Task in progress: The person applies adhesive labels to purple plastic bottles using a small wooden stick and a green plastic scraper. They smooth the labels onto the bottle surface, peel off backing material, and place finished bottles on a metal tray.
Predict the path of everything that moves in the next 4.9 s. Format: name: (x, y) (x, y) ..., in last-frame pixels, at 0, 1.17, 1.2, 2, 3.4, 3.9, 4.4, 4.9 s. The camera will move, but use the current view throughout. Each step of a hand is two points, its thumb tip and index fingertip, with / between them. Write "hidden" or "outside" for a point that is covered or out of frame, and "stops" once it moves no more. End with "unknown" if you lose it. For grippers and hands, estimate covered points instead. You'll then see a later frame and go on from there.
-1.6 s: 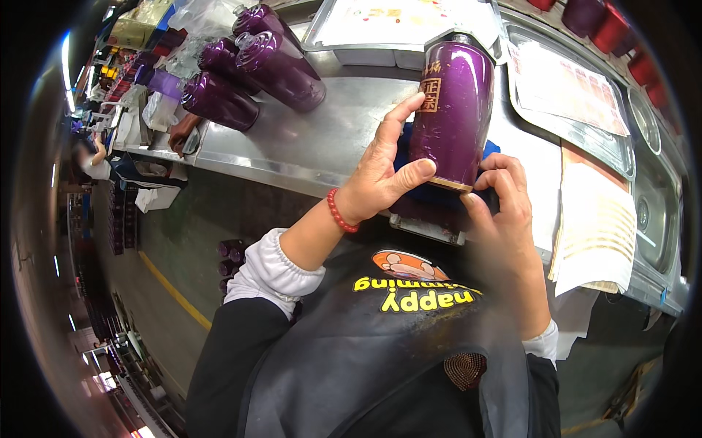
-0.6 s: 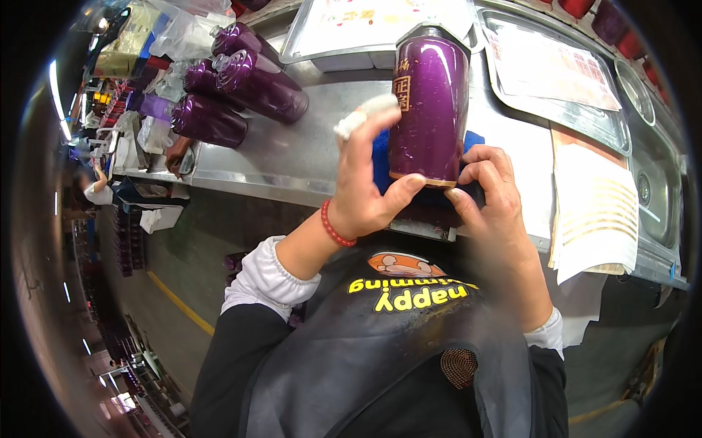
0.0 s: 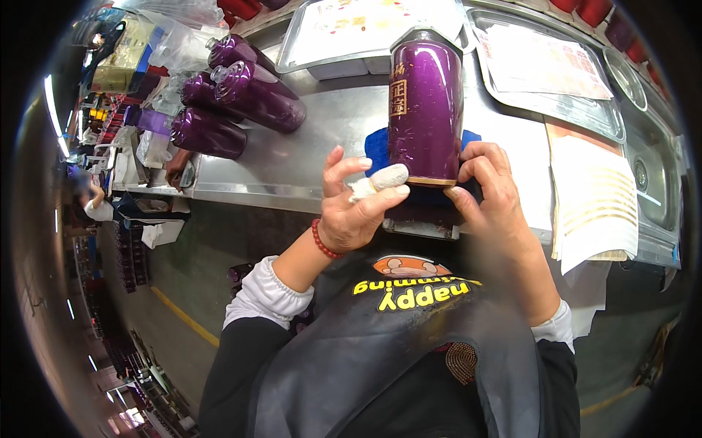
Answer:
clear label with gold characters: hidden hidden hidden hidden outside outside (523, 45) (500, 118)
left hand: (391, 198)/(405, 193) (445, 206)/(461, 206) (445, 206)/(462, 205) (381, 181)/(384, 159) (354, 50)/(342, 26) (416, 27)/(416, 35) (444, 190)/(464, 145) (427, 186)/(390, 119)
right hand: (454, 192)/(466, 179) (526, 158)/(519, 139) (532, 135)/(522, 116) outside/(412, 3) outside outside (557, 13)/(555, 7) (547, 90)/(556, 89)

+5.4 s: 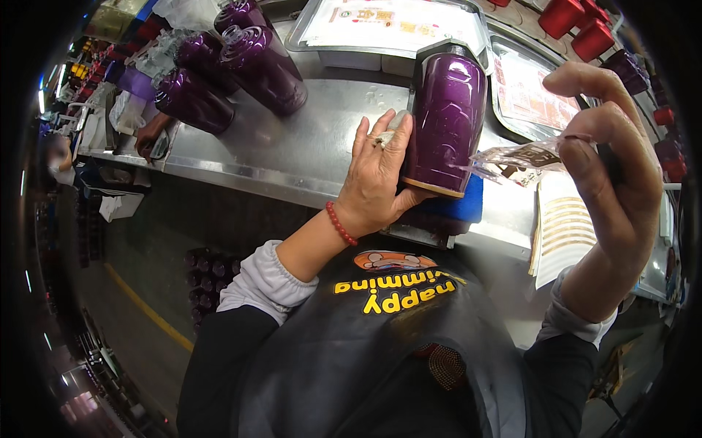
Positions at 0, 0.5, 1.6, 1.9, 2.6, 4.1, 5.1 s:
clear label with gold characters: (520, 160) (526, 149) (541, 164) (541, 159) (458, 120) (456, 128) (457, 128)
green plastic scraper: hidden hidden hidden hidden (502, 81) (502, 115) (501, 115)
left hand: (436, 194)/(409, 116) (444, 215)/(466, 213) (431, 192)/(435, 163) (431, 211)/(449, 208) (444, 174)/(413, 108) (456, 97)/(430, 60) (448, 90)/(442, 59)
right hand: (575, 146)/(579, 145) (581, 149)/(581, 142) (591, 158)/(586, 152) (579, 158)/(585, 157) (469, 75)/(479, 77) (477, 103)/(485, 78) (480, 103)/(484, 79)

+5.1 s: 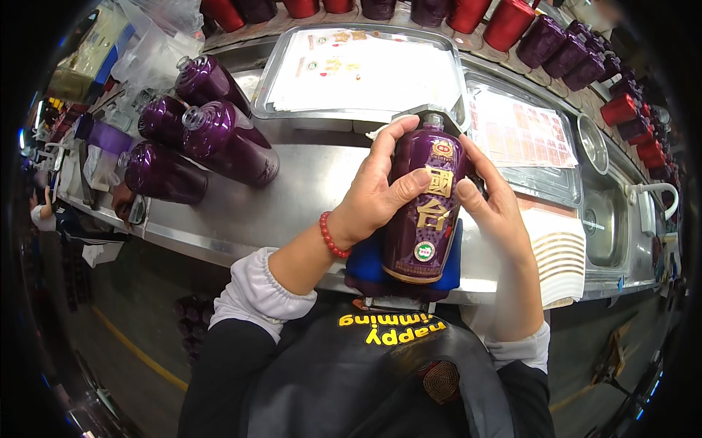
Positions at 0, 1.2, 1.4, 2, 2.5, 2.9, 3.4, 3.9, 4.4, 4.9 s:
green plastic scraper: (477, 184) (475, 181) (502, 179) (486, 172) (479, 166) (463, 160) (481, 152) (478, 152) hidden hidden
left hand: (423, 170)/(415, 123) (433, 157)/(421, 129) (430, 153)/(422, 131) (416, 146)/(422, 130) (427, 152)/(434, 137) (436, 151)/(437, 141) (426, 187)/(405, 138) (418, 182)/(397, 134) (423, 158)/(409, 127) (426, 145)/(416, 126)
right hand: (457, 181)/(460, 140) (459, 183)/(465, 139) (497, 157)/(491, 134) (476, 146)/(471, 140) (472, 141)/(460, 131) (463, 163)/(461, 147) (455, 148)/(462, 147) (449, 148)/(459, 146) (467, 153)/(460, 134) (467, 183)/(448, 149)

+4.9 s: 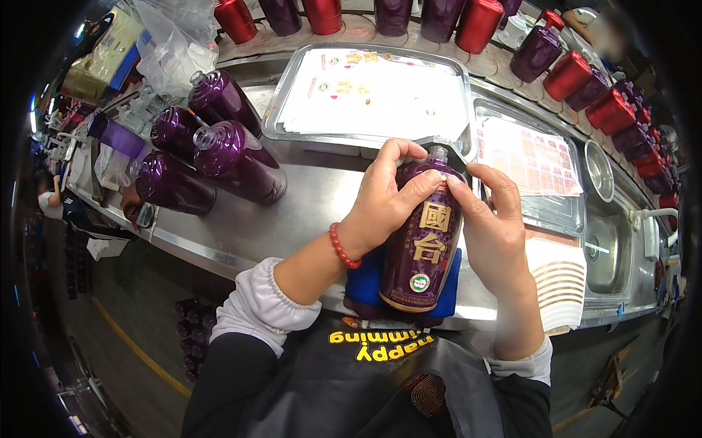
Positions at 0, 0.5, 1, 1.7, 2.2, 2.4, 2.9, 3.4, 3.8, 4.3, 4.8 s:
green plastic scraper: hidden hidden (470, 232) (466, 270) (464, 271) stops
left hand: (431, 175)/(423, 155) (422, 166)/(420, 152) (415, 221)/(401, 162) (404, 286)/(384, 192) (409, 292)/(388, 195) (408, 295)/(387, 198) (403, 291)/(389, 198) (410, 273)/(385, 197) (434, 276)/(459, 217) (433, 178)/(446, 147) (438, 182)/(446, 152)
right hand: (470, 214)/(452, 182) (472, 210)/(453, 181) (452, 233)/(466, 183) (431, 300)/(458, 210) (428, 300)/(460, 210) (426, 300)/(457, 210) (431, 296)/(456, 211) (426, 298)/(455, 213) (427, 297)/(458, 214) (427, 303)/(456, 216) (425, 306)/(455, 217)

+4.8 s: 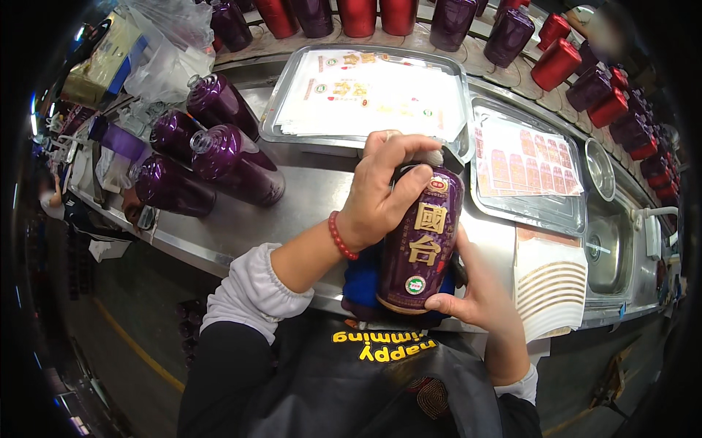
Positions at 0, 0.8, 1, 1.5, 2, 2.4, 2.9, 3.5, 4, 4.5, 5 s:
green plastic scraper: (458, 275) (477, 157) (491, 185) (496, 195) (496, 195) (495, 194) (469, 152) (476, 141) (428, 254) (486, 197) (480, 200)
left hand: (433, 183)/(441, 153) (422, 212)/(429, 176) (443, 182)/(429, 157) (435, 174)/(433, 159) (434, 177)/(435, 160) (431, 168)/(434, 156) (410, 232)/(417, 191) (382, 243)/(375, 195) (397, 232)/(399, 189) (408, 178)/(413, 159) (427, 187)/(433, 175)
right hand: (422, 307)/(453, 218) (461, 143)/(472, 125) (485, 171)/(489, 156) (491, 179)/(497, 168) (492, 180)/(495, 169) (491, 179)/(495, 168) (459, 162)/(464, 147) (466, 155)/(467, 141) (438, 268)/(438, 247) (480, 174)/(474, 173) (476, 182)/(469, 173)

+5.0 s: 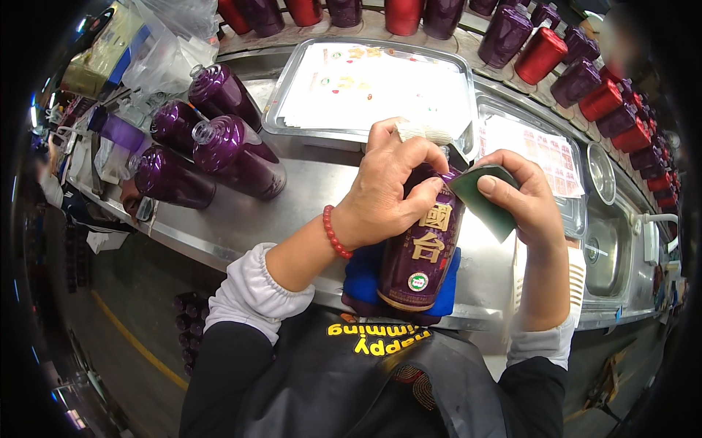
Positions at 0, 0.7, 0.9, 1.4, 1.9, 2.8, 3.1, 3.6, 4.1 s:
green plastic scraper: (484, 199) hidden hidden hidden (474, 143) (484, 225) (471, 252) (449, 292) (454, 284)
left hand: (432, 184)/(438, 172) (415, 178)/(417, 166) (420, 168)/(417, 159) (413, 217)/(421, 204) (405, 184)/(407, 158) (414, 196)/(407, 151) (394, 205)/(396, 156) (389, 318)/(400, 283) (390, 317)/(395, 268)
right hand: (481, 181)/(473, 172) (475, 223)/(449, 195) (480, 222)/(460, 195) (490, 201)/(468, 171) (467, 148)/(469, 128) (483, 215)/(486, 205) (441, 287)/(435, 274) (449, 280)/(454, 271) (458, 272)/(459, 267)

